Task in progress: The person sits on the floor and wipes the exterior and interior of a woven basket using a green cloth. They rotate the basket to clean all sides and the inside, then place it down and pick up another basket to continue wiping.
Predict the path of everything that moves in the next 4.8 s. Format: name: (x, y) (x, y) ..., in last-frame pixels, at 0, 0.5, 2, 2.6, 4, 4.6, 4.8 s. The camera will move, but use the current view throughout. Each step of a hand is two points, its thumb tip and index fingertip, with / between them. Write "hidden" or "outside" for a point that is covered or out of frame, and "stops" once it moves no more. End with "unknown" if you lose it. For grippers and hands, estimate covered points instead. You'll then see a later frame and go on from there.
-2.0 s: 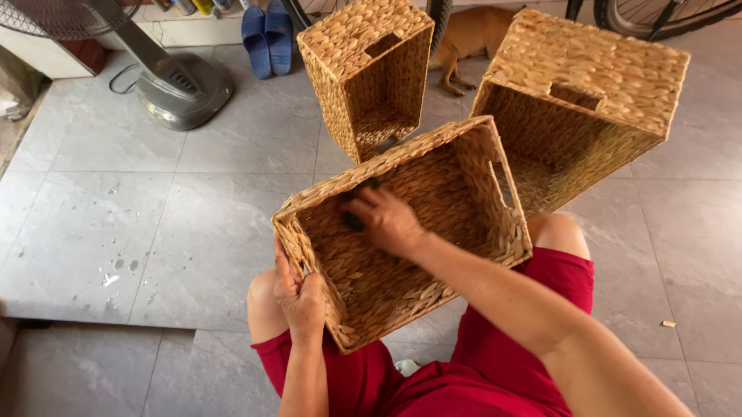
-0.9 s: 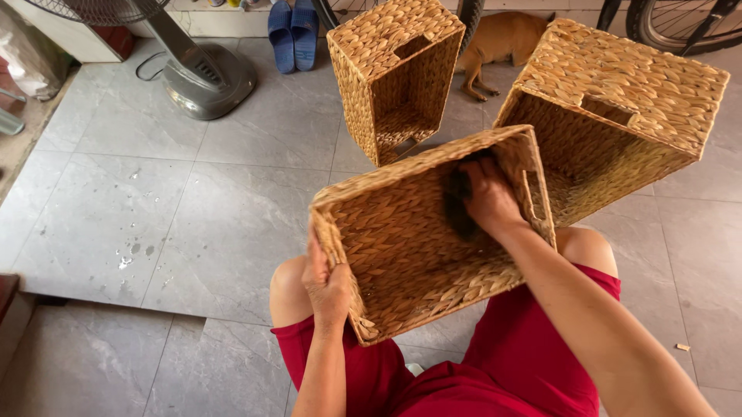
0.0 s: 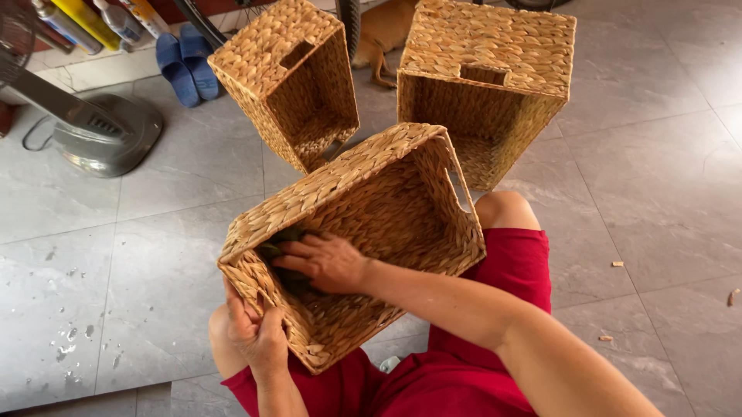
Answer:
green cloth: (282, 257) (344, 215) (326, 264) (304, 270) (353, 239) (297, 262) (333, 271)
medium woven basket: (354, 246) (354, 249) (350, 248) (347, 252) (337, 253) (346, 246) (347, 245)
left hand: (277, 305)/(231, 267) (276, 307)/(232, 266) (268, 312)/(221, 273) (264, 312)/(219, 274) (262, 311)/(216, 274) (262, 304)/(217, 272) (264, 302)/(218, 275)
right hand: (305, 287)/(280, 259) (361, 223)/(350, 189) (326, 261)/(291, 231) (317, 298)/(299, 283) (365, 215)/(347, 196) (277, 288)/(263, 277) (313, 243)/(299, 238)

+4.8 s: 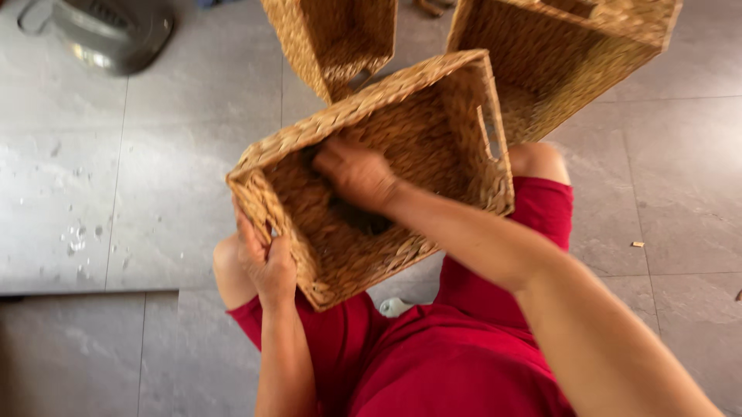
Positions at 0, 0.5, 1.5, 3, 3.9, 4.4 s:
green cloth: (354, 206) (413, 176) (436, 187) (386, 222) (482, 112) (491, 130)
medium woven basket: (377, 180) (370, 179) (372, 179) (369, 178) (335, 161) (207, 141)
left hand: (282, 226)/(237, 190) (285, 232)/(242, 184) (281, 234)/(238, 190) (278, 244)/(245, 200) (260, 240)/(214, 198) (141, 213)/(78, 172)
right hand: (336, 173)/(323, 166) (421, 170)/(405, 145) (431, 208)/(410, 198) (393, 226)/(391, 216) (513, 105)/(515, 102) (517, 125)/(522, 118)

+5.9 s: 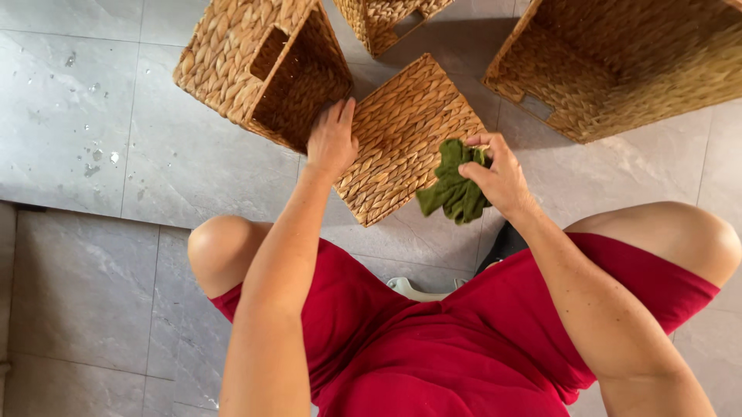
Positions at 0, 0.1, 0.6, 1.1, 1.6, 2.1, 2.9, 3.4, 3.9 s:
green cloth: (454, 185) (452, 194) (453, 235) (462, 227) (465, 236) (485, 203) (437, 246) (458, 237) (548, 239)
small woven basket: (406, 139) (405, 139) (430, 147) (434, 138) (431, 171) (454, 183) (437, 199) (473, 194) (627, 161)
left hand: (354, 133)/(351, 89) (356, 142)/(335, 103) (362, 129)/(331, 138) (372, 86)/(358, 91) (385, 143)/(366, 152) (424, 152)/(417, 154) (388, 110)/(389, 103) (224, 53)/(251, 52) (399, 104)/(413, 106)
right hand: (464, 167)/(474, 144) (463, 175)/(471, 146) (433, 216)/(443, 192) (451, 206)/(454, 206) (444, 217)/(453, 195) (488, 193)/(480, 167) (431, 221)/(430, 198) (459, 203)/(461, 179) (594, 215)/(600, 174)

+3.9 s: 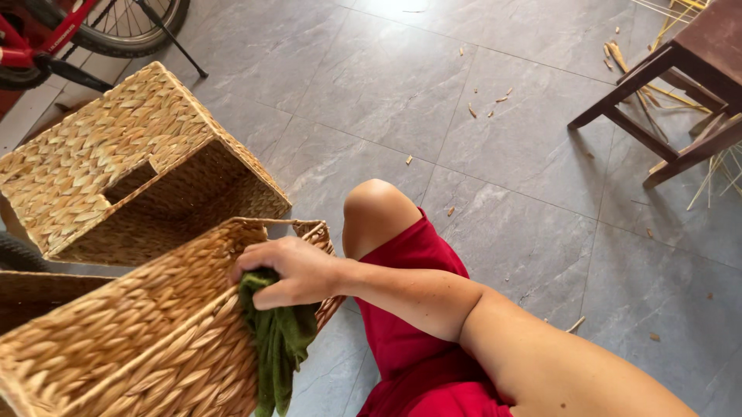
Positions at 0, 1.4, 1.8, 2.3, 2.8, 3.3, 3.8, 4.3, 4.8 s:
green cloth: (276, 334) (295, 327) (277, 354) (268, 397) (195, 311) outside (207, 364) (199, 321) outside
medium woven basket: hidden (185, 346) (173, 356) stops
small woven basket: (162, 336) (240, 339) (215, 367) (207, 413) (211, 385) (208, 375) (208, 382) (204, 399) (199, 377)
left hand: (178, 373)/(191, 354) (206, 399)/(195, 404) outside outside outside outside outside outside outside
right hand: (261, 300)/(236, 282) (273, 319)/(250, 319) (248, 354)/(229, 353) outside/(188, 406) (170, 284)/(155, 274) outside outside/(167, 416) (205, 336)/(152, 320) outside

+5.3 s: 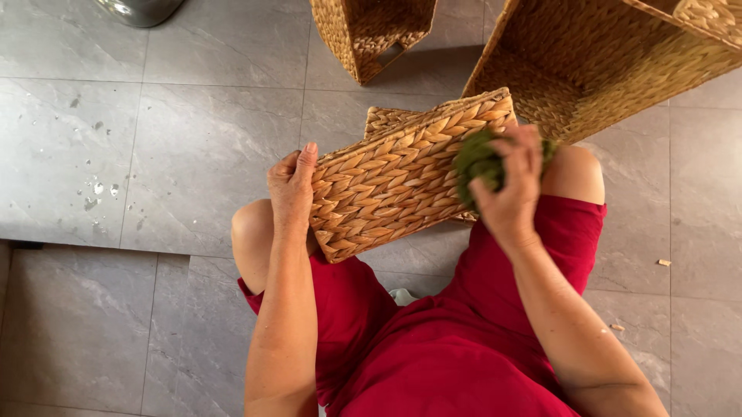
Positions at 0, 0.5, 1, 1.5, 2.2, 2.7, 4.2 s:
green cloth: (487, 164) (357, 193) (493, 128) (351, 182) (400, 167) (457, 167) (352, 183)
small woven basket: (412, 174) (419, 167) (416, 172) (425, 164) (429, 167) (427, 166) (433, 164)
left hand: (311, 143)/(310, 177) (290, 137)/(311, 165) (315, 138)/(319, 171) (307, 138)/(318, 163) (320, 131)/(328, 159) (328, 132)/(333, 165) (314, 128)/(331, 152)
right hand: (477, 173)/(488, 144) (320, 243)/(307, 204) (496, 129)/(512, 93) (334, 223)/(320, 188) (387, 193)/(379, 166) (451, 180)/(454, 150) (342, 222)/(325, 191)

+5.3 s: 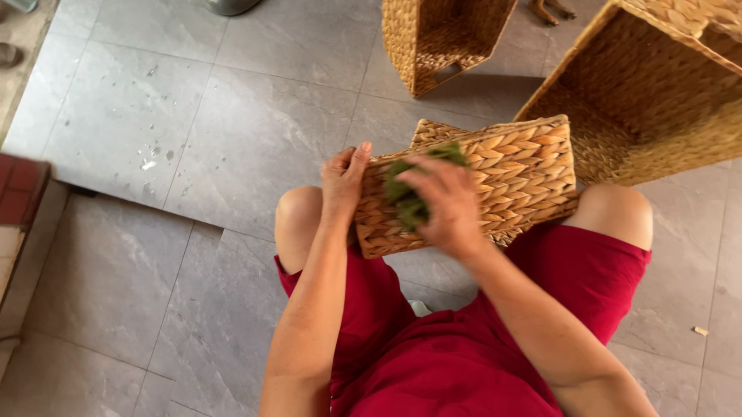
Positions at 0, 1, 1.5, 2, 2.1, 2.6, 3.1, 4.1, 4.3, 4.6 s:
green cloth: (420, 185) (459, 204) (452, 207) (483, 205) (536, 186) (393, 188) (527, 160) (519, 156) (514, 156) (533, 161)
small woven basket: (466, 185) (463, 185) (462, 184) (461, 184) (461, 185) (461, 181) (457, 189) (442, 194) (434, 195) (423, 198)
left hand: (366, 144)/(358, 173) (373, 144)/(358, 175) (366, 140)/(362, 169) (367, 142)/(359, 173) (368, 141)/(360, 174) (355, 138)/(359, 166) (360, 139)/(361, 170) (358, 143)/(351, 164) (391, 140)/(389, 141) (506, 129)/(493, 140)
right hand: (405, 212)/(405, 178) (446, 226)/(450, 193) (426, 238)/(427, 207) (474, 218)/(479, 188) (523, 186)/(538, 158) (372, 224)/(362, 195) (526, 147)/(548, 120) (522, 153)/(550, 121) (507, 157)/(538, 124) (537, 160)/(561, 134)

